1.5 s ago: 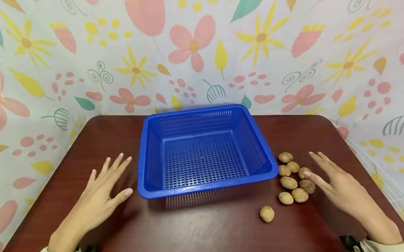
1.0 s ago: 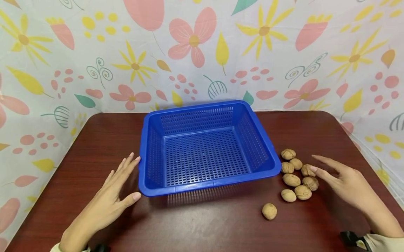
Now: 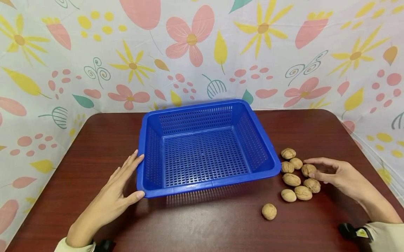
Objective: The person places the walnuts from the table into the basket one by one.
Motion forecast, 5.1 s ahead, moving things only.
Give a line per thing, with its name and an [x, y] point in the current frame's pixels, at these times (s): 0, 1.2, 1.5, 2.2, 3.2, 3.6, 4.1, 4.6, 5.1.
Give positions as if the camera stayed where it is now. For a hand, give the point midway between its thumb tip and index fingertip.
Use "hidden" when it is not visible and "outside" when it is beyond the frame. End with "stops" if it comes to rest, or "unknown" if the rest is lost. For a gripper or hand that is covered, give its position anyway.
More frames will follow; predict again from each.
brown walnut: [309, 170] [311, 161] [303, 153] [256, 137] [187, 138] [175, 153] [173, 164] [172, 171] [170, 175]
right hand: [314, 167] [315, 159] [308, 151] [259, 136] [192, 140] [181, 153] [179, 164] [177, 171] [178, 170]

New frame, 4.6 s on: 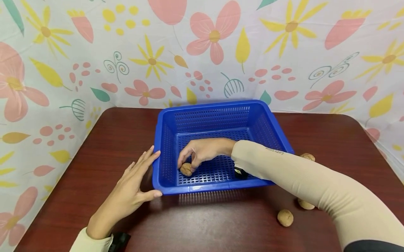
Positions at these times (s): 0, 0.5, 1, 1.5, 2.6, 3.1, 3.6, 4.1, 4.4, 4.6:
dark mottled walnut: [334, 196] [334, 196] [334, 196] [334, 196] [334, 196] [334, 196] [336, 197] [340, 192] [341, 180] [333, 168]
right hand: [191, 170] [192, 169] [224, 146] [296, 142] [351, 188] [344, 191] [341, 193] [346, 189] [347, 177] [340, 165]

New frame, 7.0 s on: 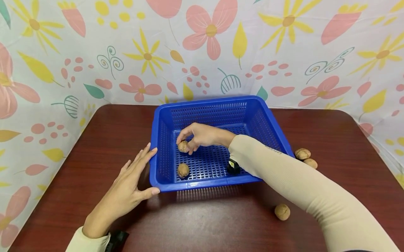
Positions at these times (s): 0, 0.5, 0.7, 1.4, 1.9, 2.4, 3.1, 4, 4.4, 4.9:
right hand: [188, 147] [186, 150] [185, 151] [199, 130] [257, 123] [320, 135] [329, 162] [319, 165] stops

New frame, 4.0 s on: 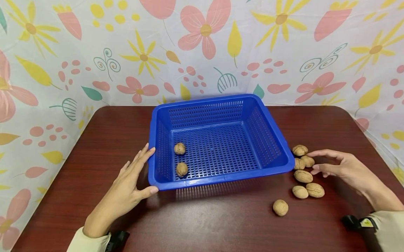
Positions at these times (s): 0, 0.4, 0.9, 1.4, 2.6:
small tan walnut: [307, 162] [308, 163] [310, 164] [314, 154] [232, 104]
right hand: [316, 161] [315, 162] [316, 162] [321, 151] [237, 102]

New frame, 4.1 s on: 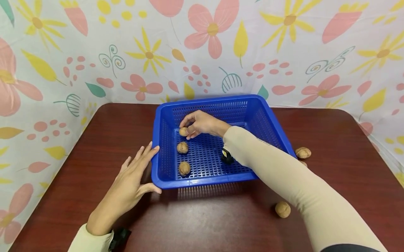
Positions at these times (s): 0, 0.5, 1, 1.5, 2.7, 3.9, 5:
large tan walnut: hidden hidden hidden [319, 193] [319, 193] [318, 193] [334, 172]
right hand: [189, 130] [187, 132] [189, 130] [218, 118] [338, 173] [327, 191] [343, 170]

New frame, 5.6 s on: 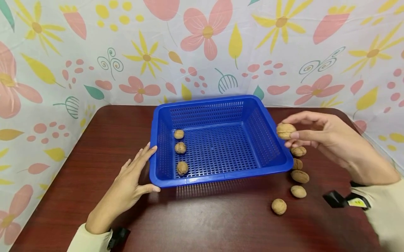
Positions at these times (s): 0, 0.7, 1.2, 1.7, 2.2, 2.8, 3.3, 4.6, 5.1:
large tan walnut: [286, 132] [240, 110] [208, 120] [202, 143] [208, 155] [207, 160] stops
right hand: [295, 130] [245, 109] [213, 118] [208, 142] [212, 154] [212, 158] [212, 155] [314, 138] [315, 148]

